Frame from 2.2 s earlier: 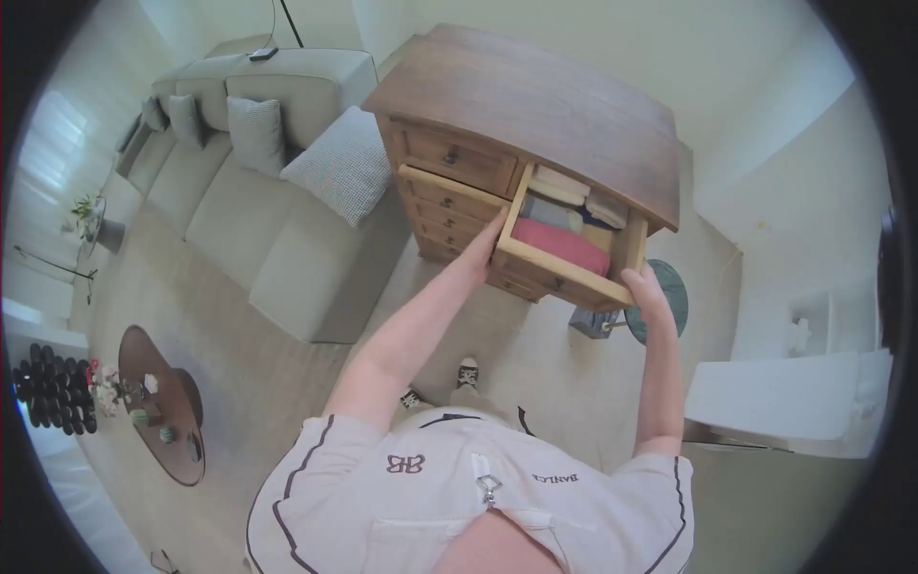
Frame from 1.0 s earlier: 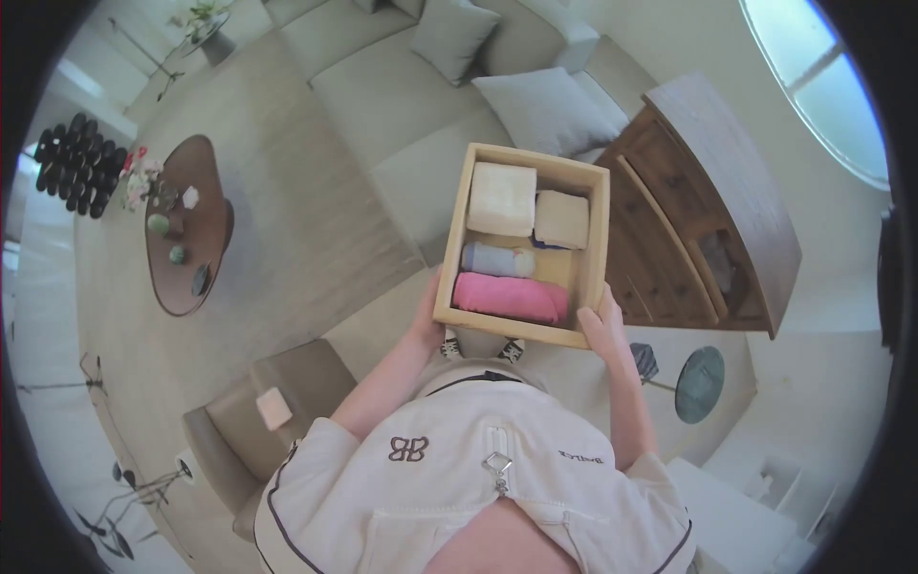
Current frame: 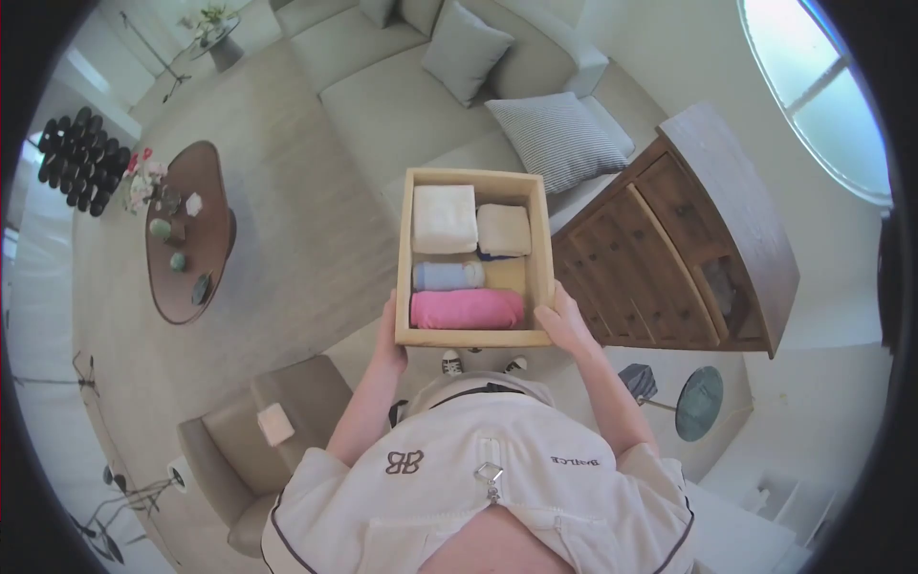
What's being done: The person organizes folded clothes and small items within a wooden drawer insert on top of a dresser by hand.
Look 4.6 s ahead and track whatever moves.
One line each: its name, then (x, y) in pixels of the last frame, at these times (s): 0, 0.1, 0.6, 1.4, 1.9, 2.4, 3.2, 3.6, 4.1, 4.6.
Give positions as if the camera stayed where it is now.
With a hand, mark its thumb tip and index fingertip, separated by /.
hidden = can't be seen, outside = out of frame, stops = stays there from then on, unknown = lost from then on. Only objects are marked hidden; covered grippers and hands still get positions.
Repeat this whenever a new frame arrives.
light wooden drawer: (475, 258) (484, 255) (572, 189) (565, 125) (557, 123) (561, 116) (567, 130) stops
white folded towel: (445, 217) (455, 211) (547, 142) (552, 96) (548, 99) (548, 94) (557, 103) (589, 78) (732, 134) (726, 151)
beige folded towel: (503, 230) (513, 225) (598, 166) (588, 116) (578, 114) (581, 107) (595, 121) stops
gray-blue rolled cloth: (448, 276) (456, 270) (546, 194) (547, 128) (542, 125) (545, 121) (550, 134) stops
pink rolled towel: (466, 310) (474, 306) (560, 228) (555, 152) (546, 145) (552, 140) (556, 152) stops
left hand: (399, 286)/(412, 293) (408, 280)/(417, 293) (498, 205)/(514, 210) (510, 118)/(520, 130) (520, 113)/(517, 131) (517, 128)/(515, 128) (529, 137)/(507, 145) (527, 136)/(506, 147) (528, 136)/(505, 146) (526, 140)/(520, 144)
right hand: (547, 309)/(544, 289) (555, 306)/(550, 291) (629, 239)/(619, 228) (607, 169)/(599, 160) (587, 158)/(590, 155) (595, 145)/(599, 141) (571, 116)/(567, 98) (596, 93)/(598, 84) (735, 152)/(740, 136) (698, 106)/(704, 98)

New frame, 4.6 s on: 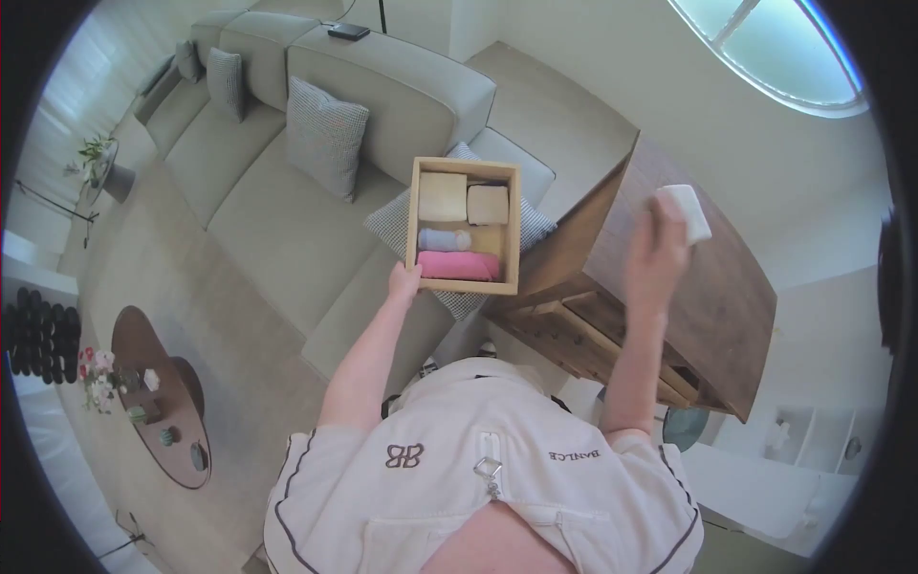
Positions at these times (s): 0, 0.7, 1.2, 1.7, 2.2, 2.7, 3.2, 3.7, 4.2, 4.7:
cream folded towel: (442, 197) (443, 196) (453, 179) (740, 252) (732, 273) stops
beige folded towel: (488, 204) (487, 204) (485, 207) (483, 210) (486, 212) (484, 200) (576, 166) (762, 316) (750, 325) (750, 325)
left hand: (418, 265)/(413, 266) (411, 273)/(412, 270) (405, 280)/(407, 285) (407, 278)/(405, 284) (408, 281)/(408, 280) (406, 280)/(408, 276) (407, 281)/(405, 284) (404, 278)/(405, 283) (405, 278)/(406, 286) (407, 282)/(408, 277)
right hand: (646, 214)/(655, 193) (453, 209)/(460, 215) (482, 190)/(476, 190) (744, 278)/(736, 275) (497, 237)/(491, 235) (480, 209)/(475, 217) (576, 200)/(574, 199) (755, 321)/(751, 319) (520, 247)/(514, 242) (487, 225)/(486, 227)

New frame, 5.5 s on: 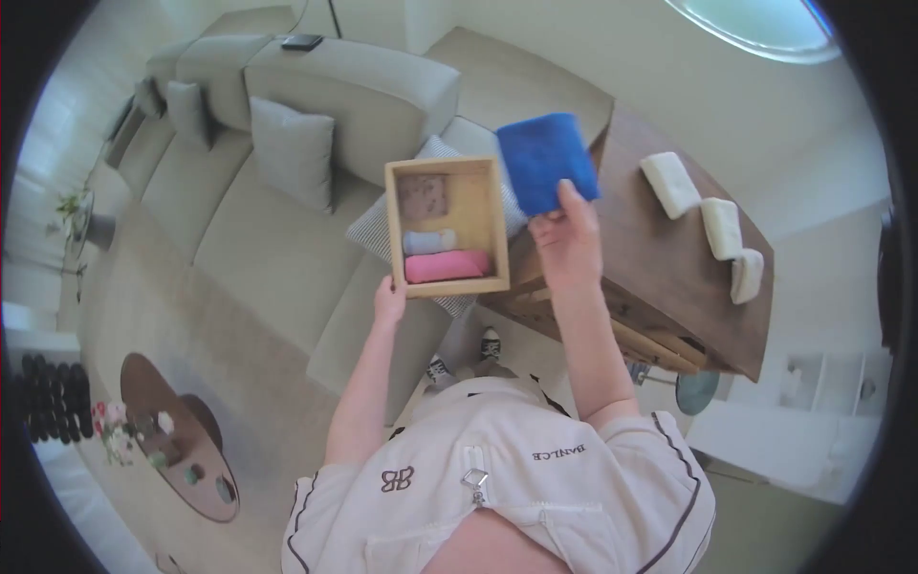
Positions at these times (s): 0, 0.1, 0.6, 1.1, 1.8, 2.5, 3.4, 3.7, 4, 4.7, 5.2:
blue folded cloth: (546, 164) (623, 175) (683, 249) stops
mauve patterned cloth: (422, 197) (423, 195) (427, 194) (425, 194) (563, 157) (629, 196) stops
gray-blue rolled cloth: (429, 241) (429, 240) (432, 238) (430, 241) (431, 241) (435, 241) (527, 206) (732, 227) (721, 238) stops
left hand: (403, 280)/(404, 282) (402, 278)/(404, 281) (403, 277)/(403, 284) (405, 282)/(403, 277) (403, 281)/(404, 284) (403, 280)/(403, 280) (400, 284)/(401, 286) (399, 282)/(400, 279) (399, 284)/(399, 278) (399, 288)/(398, 287) (393, 292)/(393, 297)
right hand: (561, 181)/(566, 193) (631, 194)/(631, 192) (520, 248)/(515, 243) (449, 202)/(452, 205) (560, 193)/(561, 192) (464, 253)/(464, 244) (558, 256)/(577, 234) (725, 263)/(749, 264) (714, 257)/(729, 253) (460, 275)/(457, 261) (483, 289)/(492, 259)

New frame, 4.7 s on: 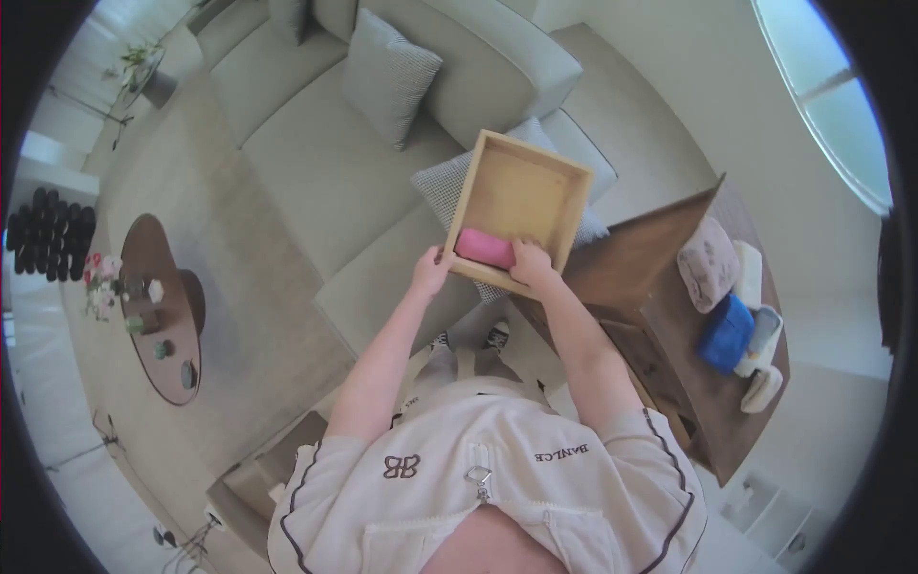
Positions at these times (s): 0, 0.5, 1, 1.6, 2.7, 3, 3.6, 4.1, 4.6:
light wooden drawer: (518, 212) (508, 214) (510, 218) (508, 215) (473, 238) (432, 257) (421, 273) (417, 273) (414, 276)
mauve patterned cloth: (707, 264) (707, 264) (707, 264) (707, 264) (508, 201) (471, 211) (442, 197) (393, 213) (355, 237)
pink rolled towel: (489, 250) (527, 243) (779, 415) (752, 330) stops
left hand: (451, 252)/(448, 249) (444, 254)/(439, 258) (445, 251)/(442, 257) (452, 248)/(442, 245) (423, 296)/(420, 293) (397, 314)/(393, 312) (395, 323)/(392, 321) (397, 333)/(396, 336) (393, 332)/(397, 340)
right hand: (513, 262)/(514, 247) (559, 293)/(577, 268) (756, 441)/(766, 456) (749, 386)/(769, 385) (525, 223)/(524, 206) (488, 231)/(488, 210) (439, 207)/(448, 190) (396, 229)/(398, 210) (365, 245)/(356, 232)

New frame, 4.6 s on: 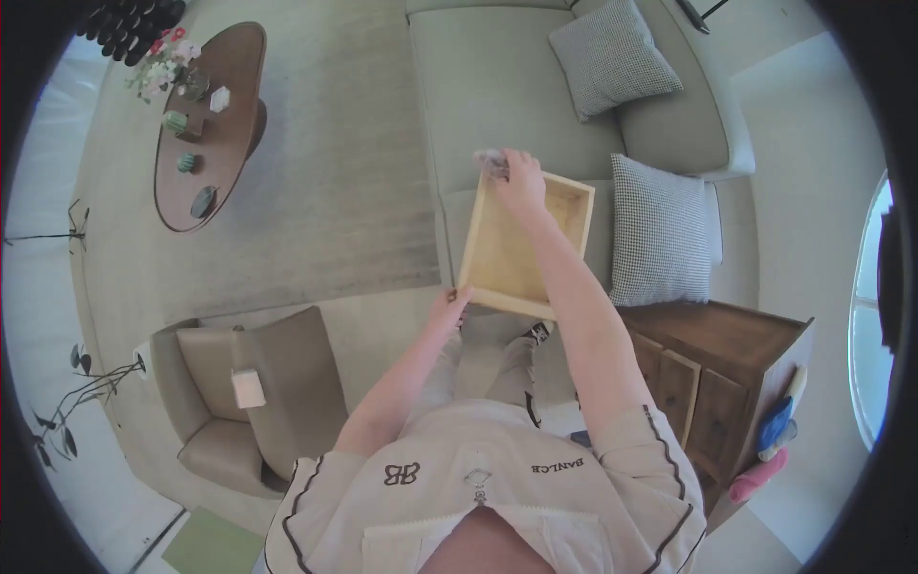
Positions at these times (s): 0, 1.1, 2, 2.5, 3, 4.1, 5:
mauve patterned cloth: (492, 164) (581, 209) (511, 307) (552, 218) (527, 190) (519, 198) (553, 209)
right hand: (504, 179)/(502, 160) (598, 224)/(588, 205) (506, 326)/(518, 316) (553, 222)/(561, 218) (526, 198)/(538, 193) (537, 214)/(531, 206) (549, 228)/(558, 220)

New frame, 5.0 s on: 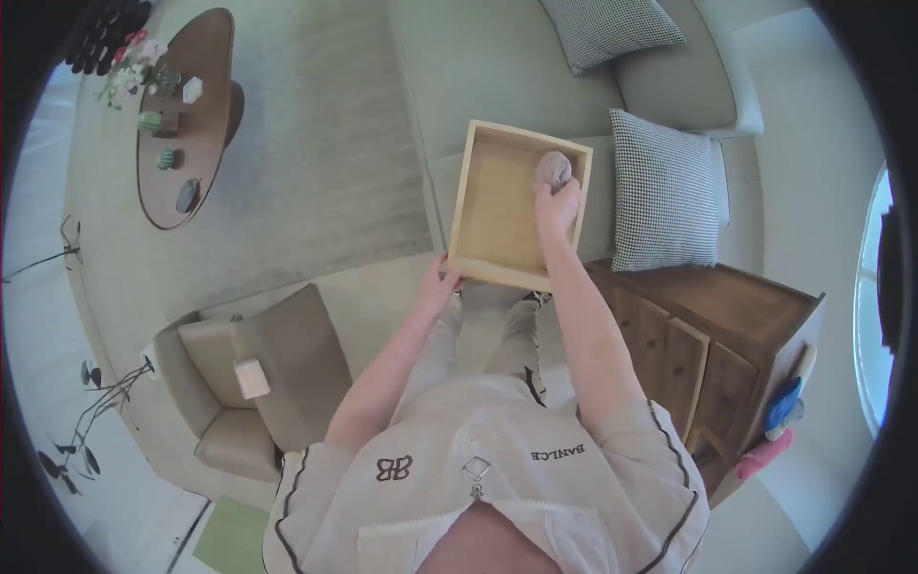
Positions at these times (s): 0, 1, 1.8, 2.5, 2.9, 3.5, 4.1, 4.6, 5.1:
light wooden drawer: (518, 205) (516, 203) (516, 204) (516, 204) (517, 205) (527, 211) (529, 215) (520, 221) (515, 226)
mauve patterned cloth: (552, 171) (516, 165) (483, 173) (483, 241) (514, 253) (530, 177) (501, 184) (504, 161) (561, 201)
left hand: (458, 267)/(450, 254) (458, 263)/(446, 253) (457, 262)/(447, 252) (454, 245)/(429, 237) (455, 221)/(448, 231) (470, 220)/(467, 202) (465, 219)/(476, 221) (447, 226)/(456, 213) (444, 222)/(437, 215)
right hand: (549, 192)/(558, 183) (516, 182)/(521, 158) (503, 195)/(474, 178) (498, 241)/(490, 237) (518, 242)/(516, 249) (544, 204)/(541, 205) (506, 199)/(510, 181) (504, 176)/(504, 171) (559, 238)/(564, 205)

